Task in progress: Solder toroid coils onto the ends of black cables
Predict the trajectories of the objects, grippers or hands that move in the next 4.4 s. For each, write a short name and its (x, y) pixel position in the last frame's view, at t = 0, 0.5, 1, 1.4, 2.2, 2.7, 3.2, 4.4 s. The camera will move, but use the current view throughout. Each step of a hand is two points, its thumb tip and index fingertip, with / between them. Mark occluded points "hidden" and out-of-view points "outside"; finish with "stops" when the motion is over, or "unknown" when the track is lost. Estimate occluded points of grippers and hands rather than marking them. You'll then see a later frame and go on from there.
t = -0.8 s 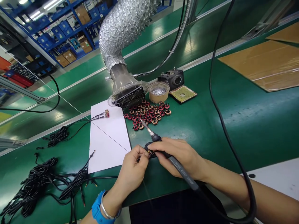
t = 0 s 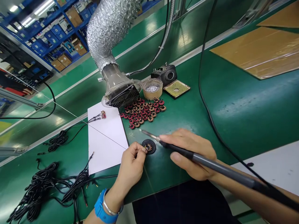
soldering iron with grey and black handle: (199, 159) (207, 158) (205, 161) (209, 161) (164, 154) (163, 158) (163, 158) (207, 155)
right hand: (173, 152)/(161, 140) (183, 157)/(173, 152) (183, 160)/(171, 155) (186, 159)/(173, 152) (150, 147)/(143, 147) (150, 151)/(140, 150) (153, 152)/(141, 148) (181, 154)/(173, 147)

